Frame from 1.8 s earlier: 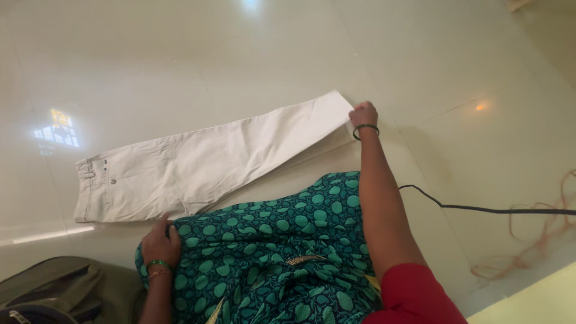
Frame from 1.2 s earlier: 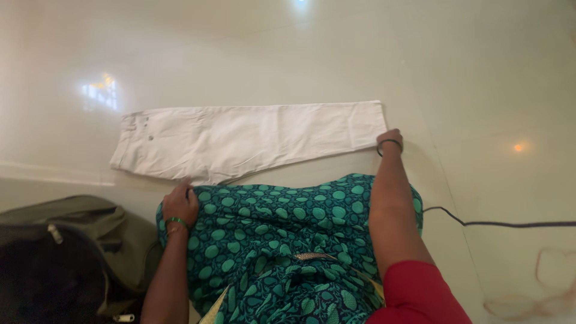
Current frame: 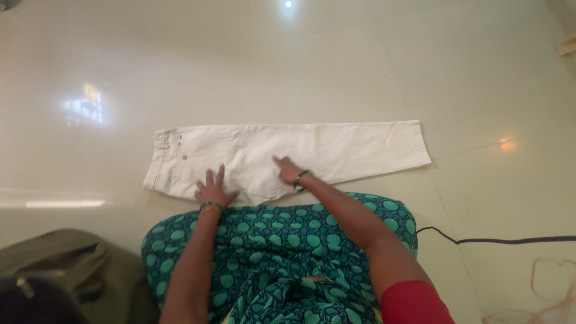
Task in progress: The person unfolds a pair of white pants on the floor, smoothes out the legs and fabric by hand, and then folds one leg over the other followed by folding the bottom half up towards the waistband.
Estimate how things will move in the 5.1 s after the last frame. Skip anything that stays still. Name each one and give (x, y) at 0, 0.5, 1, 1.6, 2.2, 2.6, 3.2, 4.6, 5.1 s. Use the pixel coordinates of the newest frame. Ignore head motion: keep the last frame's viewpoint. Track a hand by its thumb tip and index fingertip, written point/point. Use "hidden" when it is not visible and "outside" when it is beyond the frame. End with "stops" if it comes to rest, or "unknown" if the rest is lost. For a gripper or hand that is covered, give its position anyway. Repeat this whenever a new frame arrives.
left hand: (234, 190)/(220, 163) (240, 197)/(224, 167) (238, 197)/(221, 167) (245, 197)/(227, 167) (271, 184)/(262, 162) (243, 160)/(237, 141) (248, 179)/(240, 157) (224, 186)/(206, 157) (223, 187)/(204, 157)
right hand: (291, 154)/(286, 134) (413, 144)/(423, 134) (396, 139)/(401, 130) (353, 138)/(364, 121) (297, 164)/(315, 134) (299, 166)/(317, 136) (298, 164)/(315, 134) (254, 137)/(260, 118) (271, 168)/(274, 146)

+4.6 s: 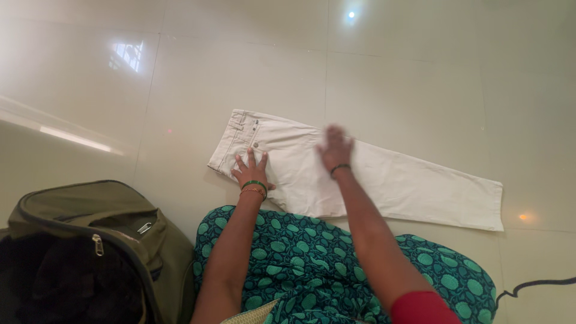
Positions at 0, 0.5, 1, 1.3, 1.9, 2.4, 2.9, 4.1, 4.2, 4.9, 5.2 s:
left hand: (274, 188)/(265, 152) (272, 189)/(263, 152) (272, 189)/(265, 155) (285, 203)/(282, 168) (288, 198)/(276, 163) (289, 200)/(275, 162) (290, 201)/(275, 163) (287, 201)/(272, 162) stops
right hand: (316, 146)/(328, 129) (326, 184)/(336, 163) (374, 183)/(396, 169) (415, 189)/(439, 187) (497, 225)/(510, 228) (477, 206)/(484, 209) (492, 206)/(501, 208) (501, 189)/(520, 190) (457, 170)/(483, 164) (444, 183)/(470, 175) (449, 202)/(471, 190)

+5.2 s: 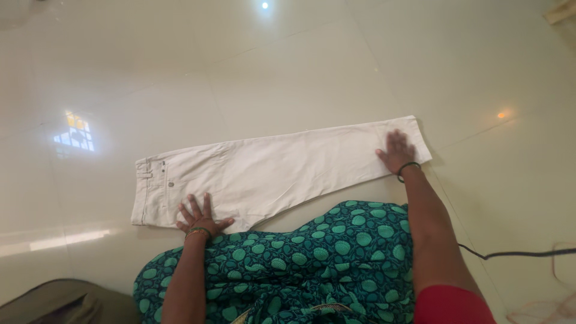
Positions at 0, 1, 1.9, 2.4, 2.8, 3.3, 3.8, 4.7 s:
left hand: (234, 222)/(206, 193) (237, 220)/(208, 192) (303, 199)/(290, 176) (224, 212)/(201, 194) (249, 195)/(238, 176) (239, 157)/(225, 138) (172, 179)/(150, 169) (207, 214)/(175, 200)
right hand: (378, 148)/(393, 129) (335, 173)/(335, 137) (329, 192)/(322, 158) (331, 186)/(324, 157) (328, 185)/(327, 154) (331, 190)/(331, 152) (331, 192)/(329, 152) (331, 186)/(327, 154)

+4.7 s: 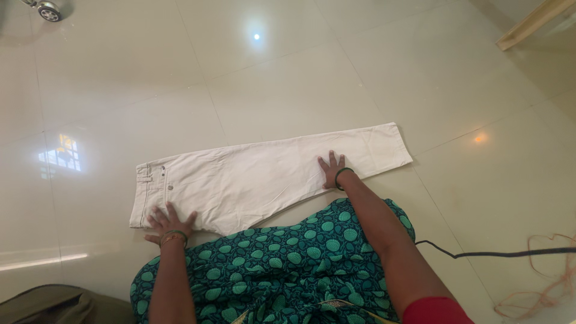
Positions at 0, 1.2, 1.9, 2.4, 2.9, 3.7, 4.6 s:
left hand: (202, 216)/(169, 203) (173, 198)/(146, 196) (241, 214)/(214, 193) (244, 219)/(215, 194) (240, 219)/(211, 193) stops
right hand: (324, 188)/(319, 158) (322, 189)/(317, 156) (296, 164)/(308, 143) (270, 193)/(264, 170) (349, 151)/(356, 130) (366, 151)/(376, 131) (392, 146)/(407, 145)

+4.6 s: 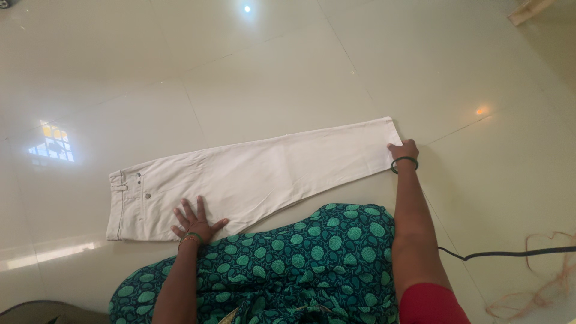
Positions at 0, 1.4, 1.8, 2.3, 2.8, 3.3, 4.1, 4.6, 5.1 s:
white pants: (252, 181) (226, 189) (215, 191) (209, 194) (211, 190) (215, 187) (218, 184) stops
left hand: (229, 222)/(199, 197) (229, 223)/(199, 197) (188, 201)/(203, 194) (204, 200)/(200, 189) (195, 199)/(187, 188) (196, 193)/(184, 186) (196, 190)/(189, 184) (198, 190)/(190, 182) (199, 194)/(189, 182)
right hand: (386, 143)/(402, 141) (272, 153)/(277, 145) (206, 207)/(206, 198) (265, 188)/(264, 183) (253, 187)/(258, 171) (275, 164)/(284, 142) (267, 152)/(281, 131) (228, 186)/(232, 160) (236, 177)/(246, 152)

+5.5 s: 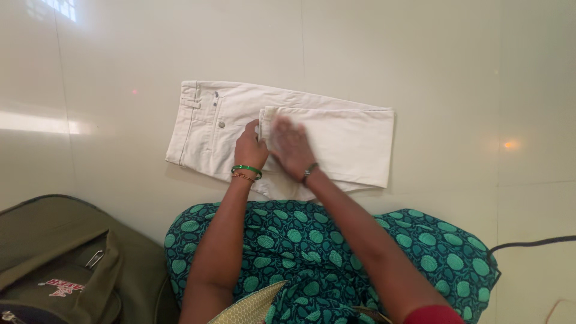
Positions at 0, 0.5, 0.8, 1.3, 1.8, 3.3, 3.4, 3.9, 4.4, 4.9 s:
left hand: (263, 140)/(258, 120) (290, 134)/(282, 106) (354, 146)/(354, 120) (268, 111)/(253, 87) (309, 133)/(304, 106) (293, 142)/(286, 116) (289, 141)/(281, 116) (278, 146)/(269, 123) (274, 150)/(266, 127) (223, 148)/(200, 128)
right hand: (279, 147)/(285, 120) (372, 128)/(397, 112) (369, 126)/(396, 109) (370, 126)/(398, 109) (371, 127)/(400, 111) (318, 139)/(327, 113) (340, 131)/(354, 105) (353, 146)/(375, 125) (371, 143)/(396, 128) (358, 151)/(383, 135)

